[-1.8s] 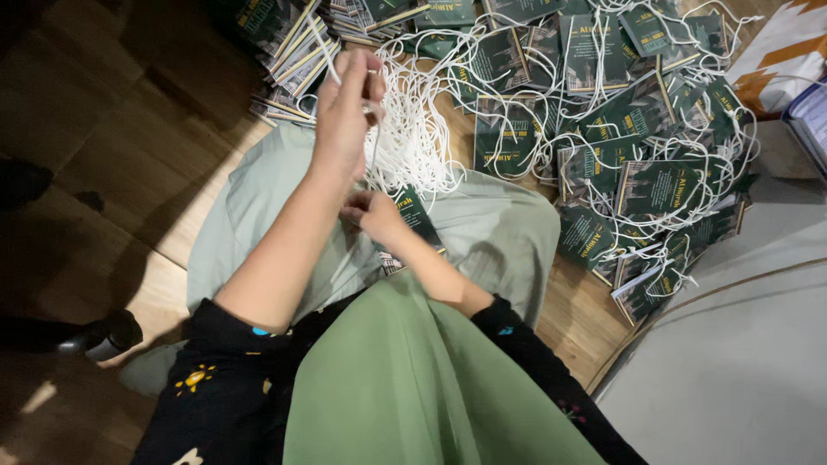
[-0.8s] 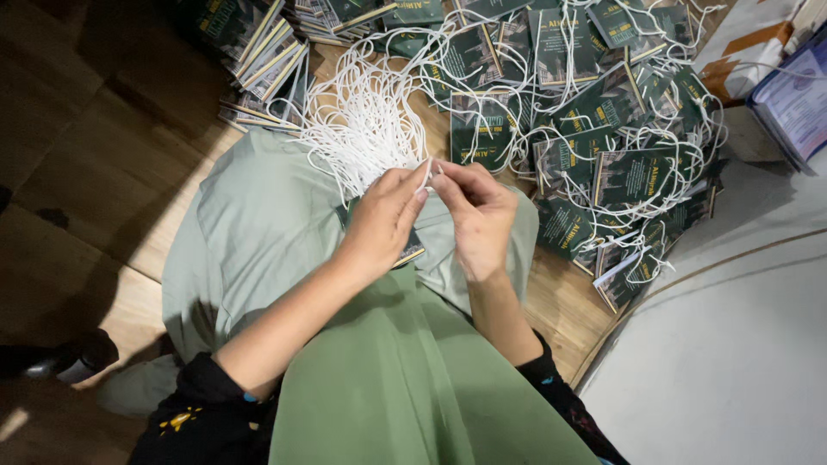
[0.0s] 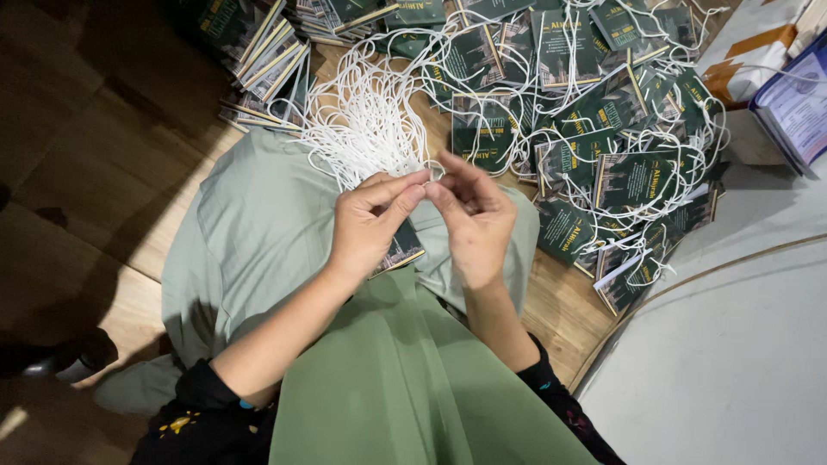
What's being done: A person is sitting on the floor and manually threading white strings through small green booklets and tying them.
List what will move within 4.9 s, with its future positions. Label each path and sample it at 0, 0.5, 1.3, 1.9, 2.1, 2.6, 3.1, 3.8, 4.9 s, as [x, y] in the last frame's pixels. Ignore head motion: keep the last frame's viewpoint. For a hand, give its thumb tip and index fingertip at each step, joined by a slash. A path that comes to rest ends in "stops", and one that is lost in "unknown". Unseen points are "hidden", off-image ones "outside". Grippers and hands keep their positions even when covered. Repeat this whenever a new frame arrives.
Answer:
small green booklet: [398, 243] [400, 242] [393, 244] [381, 231] [385, 238] stops
white string: [430, 176] [428, 183] [433, 182] [430, 146] [417, 175] [413, 177] [411, 183] [404, 175] [414, 172]
left hand: [424, 201]/[428, 184] [425, 189]/[420, 165] [434, 195]/[385, 99] [407, 150]/[410, 155] [415, 163]/[417, 163] [415, 186]/[417, 190] [406, 190]/[402, 193] [400, 175]/[407, 177] [405, 173]/[407, 174]
right hand: [426, 191]/[440, 165] [429, 197]/[440, 186] [444, 193]/[438, 185] [462, 181]/[463, 162] [413, 195]/[413, 193] [421, 182]/[418, 175] [420, 195]/[413, 184] [414, 183]/[417, 178] [418, 184]/[423, 175]

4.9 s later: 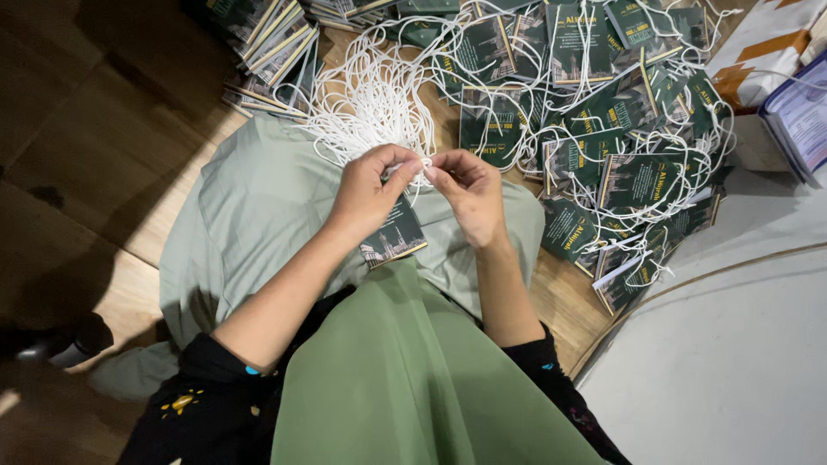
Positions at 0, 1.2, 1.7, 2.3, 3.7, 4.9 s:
small green booklet: [392, 232] [393, 233] [391, 230] [388, 235] [481, 126] [481, 126]
white string: [425, 167] [418, 168] [419, 167] [408, 185] hidden hidden
stack of green booklets: [274, 62] [274, 62] [274, 62] [274, 62] [274, 62] [309, 45]
left hand: [417, 168]/[419, 169] [417, 168]/[412, 167] [412, 165]/[416, 167] [422, 193]/[421, 193] [327, 94]/[326, 86] [345, 98]/[330, 60]
right hand: [428, 179]/[433, 170] [423, 173]/[426, 167] [424, 165]/[428, 168] [424, 199]/[422, 189] [383, 136]/[375, 145] [487, 162]/[481, 144]

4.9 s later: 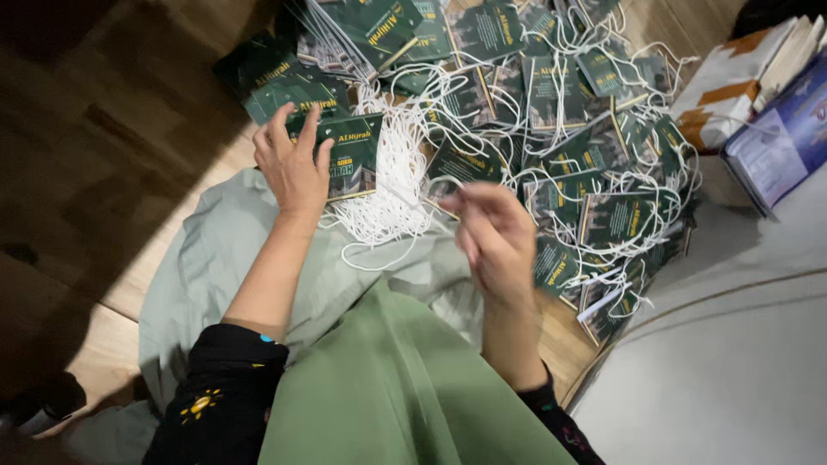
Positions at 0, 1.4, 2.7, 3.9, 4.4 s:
small green booklet: [341, 155] [343, 158] [400, 178] [434, 227] [435, 227]
white string: [433, 200] [399, 277] [406, 184] [440, 245] [437, 243]
stack of green booklets: [297, 103] [318, 158] stops
left hand: [332, 150]/[318, 118] [391, 178]/[408, 185] [393, 188]/[377, 167] [433, 258]/[417, 242] [429, 256]/[415, 240]
right hand: [471, 222]/[466, 204] [420, 322]/[409, 316] [411, 197]/[418, 190] [445, 246]/[446, 253] [443, 245]/[448, 248]

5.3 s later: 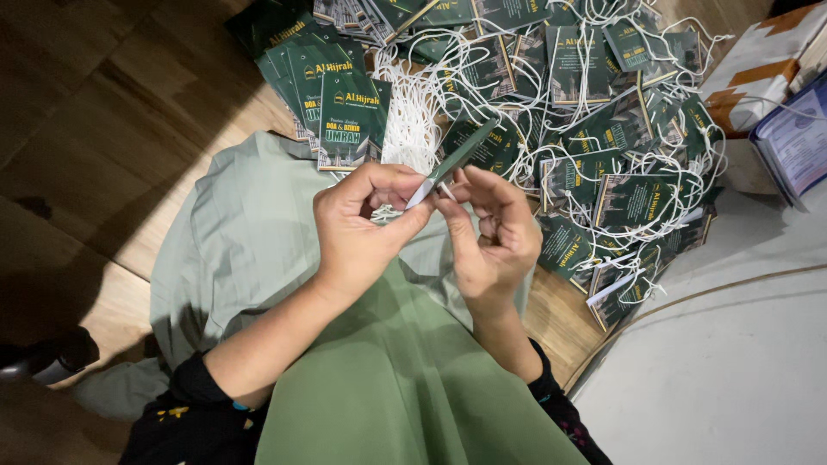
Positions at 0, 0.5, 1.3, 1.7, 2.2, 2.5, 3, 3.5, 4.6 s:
small green booklet: [446, 171] [431, 172] [436, 167] [449, 173] [411, 164] [435, 172] [434, 169] [434, 177] [461, 217]
white string: [446, 191] [444, 196] [445, 201] [452, 191] [462, 232] [447, 200] [447, 212] [433, 196] [460, 250]
left hand: [433, 206]/[420, 188] [432, 210]/[426, 201] [435, 209]/[433, 203] [437, 208]/[429, 194] [431, 216]/[445, 223] [423, 202]/[416, 195] [427, 211]/[432, 212] [418, 208]/[414, 198] [443, 253]/[444, 259]
right hand: [442, 203]/[464, 182] [453, 204]/[456, 201] [451, 206]/[453, 201] [456, 198]/[464, 195] [458, 212]/[444, 216] [434, 213]/[460, 186] [453, 212]/[453, 215] [437, 205]/[444, 201] [466, 249]/[470, 250]

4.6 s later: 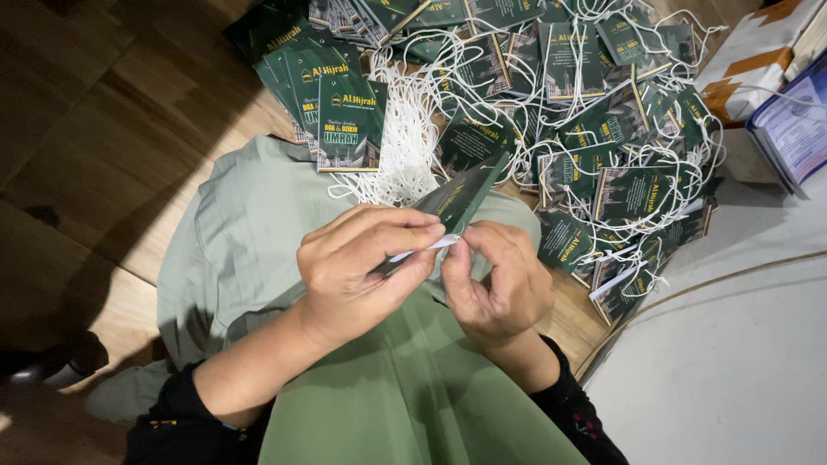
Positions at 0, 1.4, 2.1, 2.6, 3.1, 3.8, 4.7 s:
small green booklet: [452, 207] [425, 191] [432, 202] [425, 206] [403, 246] [431, 215] [441, 204]
white string: [455, 242] [436, 228] [434, 213] [415, 223] [408, 245] [431, 191] [453, 193]
left hand: [436, 242]/[437, 247] [419, 233]/[427, 240] [426, 224]/[432, 226] [396, 206]/[391, 202] [413, 198]/[417, 200] [425, 198]/[425, 195] [435, 218]/[419, 181]
right hand: [460, 240]/[464, 240] [458, 235]/[461, 214] [448, 232]/[447, 214] [446, 236]/[445, 222] [474, 226]/[441, 226] [428, 210]/[436, 201] [454, 196]/[468, 182]

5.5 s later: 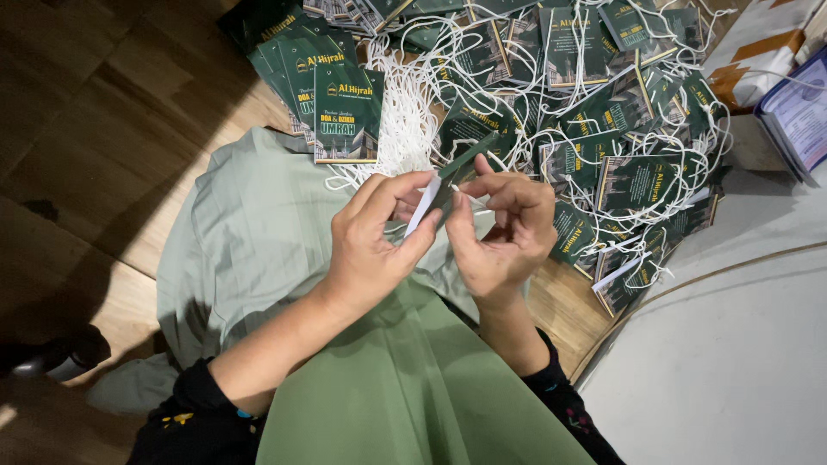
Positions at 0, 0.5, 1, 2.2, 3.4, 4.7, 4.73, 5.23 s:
white string: [455, 189] [456, 196] [452, 187] [469, 200] [473, 221] [478, 231] [474, 237] [468, 220]
left hand: [441, 218]/[432, 182] [435, 219]/[440, 191] [437, 214]/[436, 180] [432, 223]/[451, 203] [433, 220]/[444, 195] [440, 239]/[455, 235] [439, 242]/[455, 237] [442, 258]/[443, 202]
right hand: [456, 197]/[492, 215] [456, 195]/[488, 223] [453, 196]/[464, 195] [472, 203]/[464, 212] [461, 201]/[468, 199] [472, 218]/[458, 229] [471, 218]/[456, 232] [473, 222]/[471, 215]

